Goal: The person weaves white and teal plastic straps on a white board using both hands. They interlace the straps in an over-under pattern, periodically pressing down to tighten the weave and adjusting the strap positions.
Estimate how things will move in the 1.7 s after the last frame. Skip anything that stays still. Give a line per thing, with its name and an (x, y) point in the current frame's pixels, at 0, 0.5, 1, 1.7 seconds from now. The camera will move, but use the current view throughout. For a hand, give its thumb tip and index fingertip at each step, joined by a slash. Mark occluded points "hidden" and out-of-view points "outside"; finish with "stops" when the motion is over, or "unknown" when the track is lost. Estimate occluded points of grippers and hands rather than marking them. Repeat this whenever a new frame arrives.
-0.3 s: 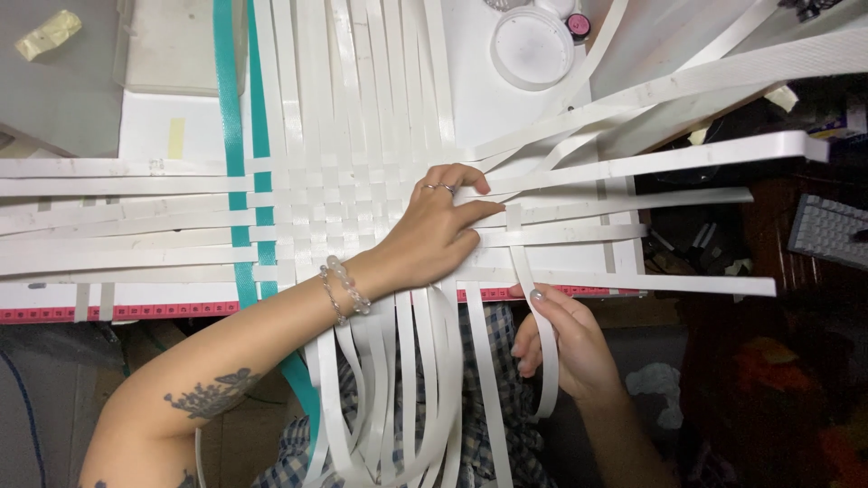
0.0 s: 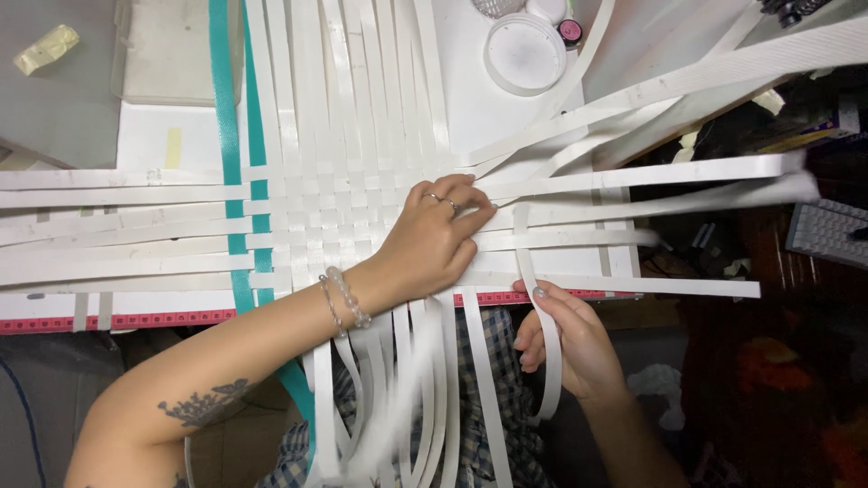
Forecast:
white plastic weaving strap: (541, 314) (547, 312) (546, 311) (535, 274)
white plastic strap: (631, 176) (608, 191) (614, 160) (605, 149)
left hand: (462, 238)/(490, 217) (485, 243)/(499, 222) (511, 251)/(493, 205) (509, 205)/(515, 201)
right hand: (539, 293)/(516, 288) (542, 285)/(515, 280) (541, 285)/(515, 282) (537, 281)/(522, 260)

